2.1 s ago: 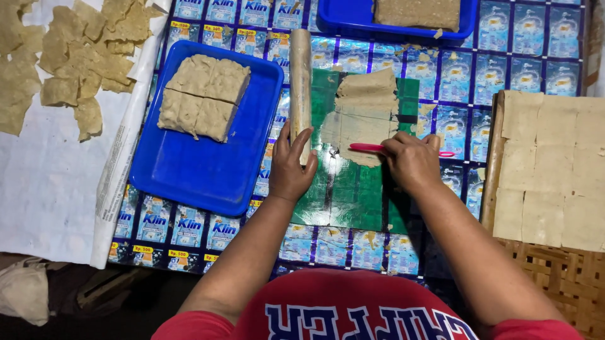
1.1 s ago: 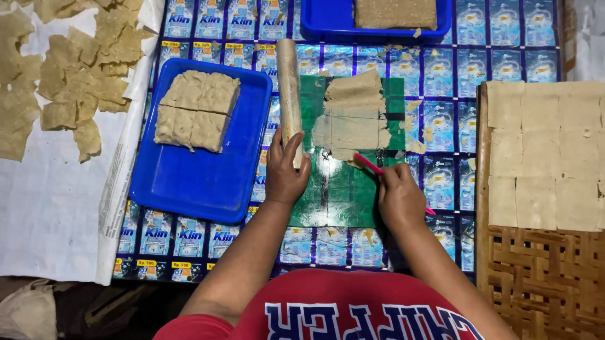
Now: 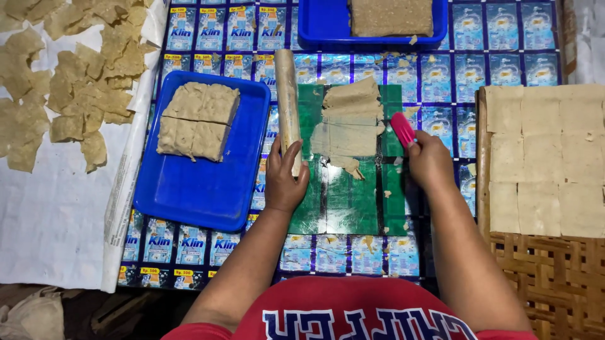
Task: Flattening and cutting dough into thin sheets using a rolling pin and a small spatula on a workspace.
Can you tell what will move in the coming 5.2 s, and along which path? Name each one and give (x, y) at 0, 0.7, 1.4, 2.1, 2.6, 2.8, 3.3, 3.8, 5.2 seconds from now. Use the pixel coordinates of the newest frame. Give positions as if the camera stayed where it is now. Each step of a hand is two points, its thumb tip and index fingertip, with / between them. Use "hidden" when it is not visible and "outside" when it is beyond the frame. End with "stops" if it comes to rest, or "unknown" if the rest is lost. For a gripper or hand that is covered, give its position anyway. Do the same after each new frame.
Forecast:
pink plastic spatula: (406, 136) (389, 146) (362, 104) (403, 173) (396, 149) (400, 152) (416, 162) stops
thin dough square: (353, 139) (353, 139) (353, 139) (353, 139) (370, 141) (353, 131) (339, 133) (427, 185) outside
left hand: (305, 163)/(302, 141) (304, 162)/(301, 141) (304, 163)/(301, 142) (329, 167)/(318, 141) (369, 157)/(365, 139) (356, 138)/(352, 134) (331, 132)/(330, 124) (405, 168)/(409, 172) (464, 224)/(466, 220)
right hand: (412, 146)/(410, 137) (391, 155)/(396, 158) (360, 102)/(365, 111) (416, 190)/(405, 175) (395, 150)/(392, 150) (411, 163)/(402, 157) (389, 168)/(375, 167) (484, 189)/(455, 186) outside

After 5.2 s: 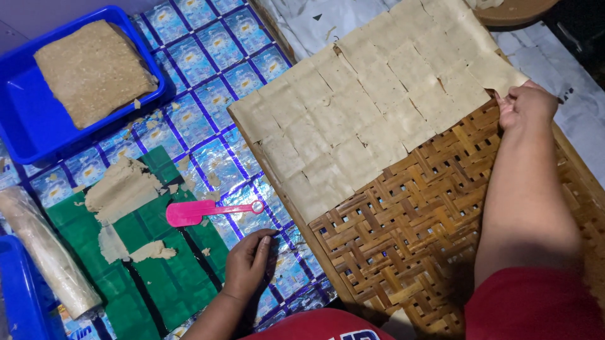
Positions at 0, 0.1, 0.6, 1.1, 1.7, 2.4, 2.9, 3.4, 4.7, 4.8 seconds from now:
pink plastic spatula: (204, 211) (204, 211) (204, 211) (204, 211) (204, 211) (201, 211) (159, 248) (160, 192) (167, 185) (161, 181)
ragged sheet of dough: (123, 190) (123, 190) (123, 190) (123, 190) (123, 190) (123, 190) (123, 190) (122, 186) (84, 209) (77, 209)
thin dough square: (501, 76) (502, 76) (499, 54) (501, 72) (495, 83) hidden hidden hidden hidden hidden
left hand: (267, 242)/(272, 234) (267, 243)/(272, 235) (267, 243)/(273, 236) (268, 243)/(273, 237) (267, 242)/(276, 236) (147, 282)/(124, 271) (151, 278)/(109, 270) (148, 282)/(111, 268) (122, 209)/(121, 195) (122, 207)/(118, 190)
right hand: (515, 94)/(524, 82) (517, 92)/(523, 80) (519, 68)/(527, 54) (517, 91)/(529, 80) (488, 92)/(480, 105) (218, 213)/(207, 209) (171, 246)/(162, 246) (165, 198)/(175, 193) (179, 195)/(160, 184) (176, 196)/(147, 178)

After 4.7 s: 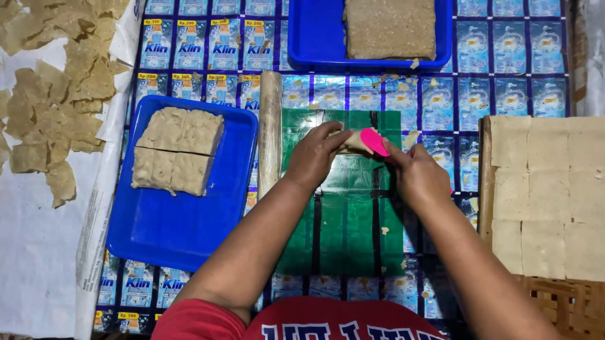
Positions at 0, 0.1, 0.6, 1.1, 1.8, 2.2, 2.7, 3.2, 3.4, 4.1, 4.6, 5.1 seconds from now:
rolling pin: (269, 137) (269, 137) (269, 137) (269, 137) (269, 137) (269, 137) (294, 168) (346, 142) (342, 142) (344, 148) (345, 152) (345, 173)
pink plastic spatula: (378, 145) (378, 140) (364, 147) (379, 148) (440, 157) (452, 201) (431, 205) (433, 237) stops
ragged sheet of dough: (354, 143) (355, 141) (374, 144) (366, 151) (377, 151) (340, 185) stops
left hand: (344, 147)/(352, 135) (346, 145)/(353, 129) (349, 159)/(344, 128) (362, 147)/(358, 115) (378, 161)/(381, 128) (339, 138)/(329, 102) (286, 196)/(279, 165) (337, 158)/(322, 133) (326, 138)/(308, 135) (316, 133)/(307, 135) (312, 135)/(311, 109) (312, 184)/(310, 157)
right hand: (398, 167)/(385, 145) (395, 167)/(383, 135) (372, 177)/(365, 143) (386, 180)/(382, 144) (444, 176)/(441, 168) (456, 216)/(464, 216) (414, 181)/(411, 175) (387, 121)/(402, 131) (377, 116)/(391, 126) (380, 128)/(388, 138) (379, 132)/(379, 109) (369, 180)/(391, 146)

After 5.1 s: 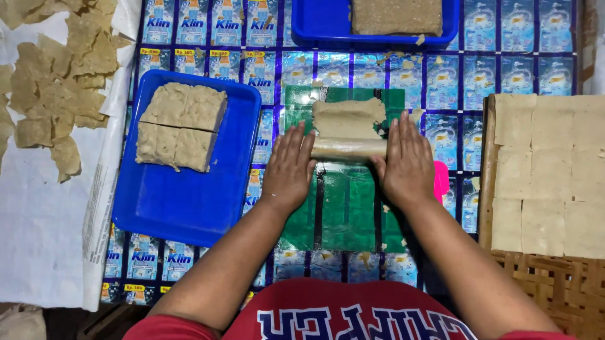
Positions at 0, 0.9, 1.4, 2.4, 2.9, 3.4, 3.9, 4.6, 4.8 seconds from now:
rolling pin: (348, 148) (346, 128) (344, 148) (385, 167) (346, 179) (343, 136) (341, 147) (344, 161) (341, 145)
left hand: (315, 158)/(312, 132) (308, 105)/(304, 75) (316, 141)/(313, 115) (385, 133)/(382, 110) (336, 144)/(339, 118) (306, 117)/(313, 89) (313, 136)/(309, 108) (320, 154)/(312, 125) (321, 121)/(314, 95)
right hand: (371, 155)/(394, 120) (372, 91)/(386, 64) (371, 131)/(381, 101) (408, 212)/(420, 180) (368, 213)/(365, 181) (375, 145)/(373, 109) (372, 137)/(390, 110) (367, 164)/(394, 134) (370, 132)/(394, 105)

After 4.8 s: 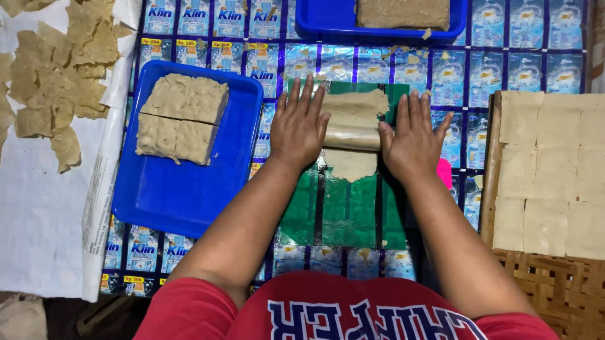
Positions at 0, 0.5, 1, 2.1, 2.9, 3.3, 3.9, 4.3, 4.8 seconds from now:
rolling pin: (351, 137) (352, 135) (348, 160) (347, 125) (346, 148) (295, 128) (295, 127) (297, 125) (298, 122)
pink plastic spatula: (444, 174) (444, 174) (444, 174) (444, 174) (445, 184) (446, 188) (391, 197) (390, 176) (394, 137)
left hand: (330, 112)/(323, 86) (321, 109)/(317, 81) (317, 170)/(315, 141) (317, 97)/(309, 66) (321, 188)/(303, 166) (301, 172)/(278, 149) (302, 176)/(286, 157) stops
right hand: (380, 124)/(405, 97) (381, 116)/(397, 90) (377, 175)/(395, 143) (375, 97)/(392, 68) (435, 194)/(463, 190) (436, 196)/(454, 196) (390, 200)/(397, 205) (391, 182)/(397, 187) (395, 145)/(401, 152)

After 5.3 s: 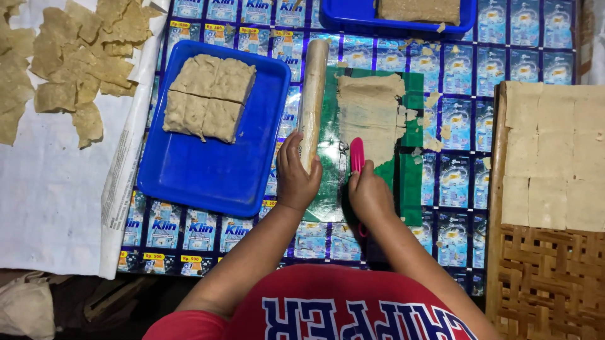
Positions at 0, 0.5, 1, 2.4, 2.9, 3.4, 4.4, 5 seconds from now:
pink plastic spatula: (356, 161) (352, 150) (353, 115) (403, 107) (367, 104) (421, 141) (372, 141) (376, 169)
right hand: (356, 175)/(365, 171) (351, 163)/(356, 163) (353, 128)/(360, 126) (414, 109)/(415, 111) (374, 108)/(375, 107) (435, 147)/(431, 143) (379, 151)/(383, 142) (375, 177)/(383, 174)

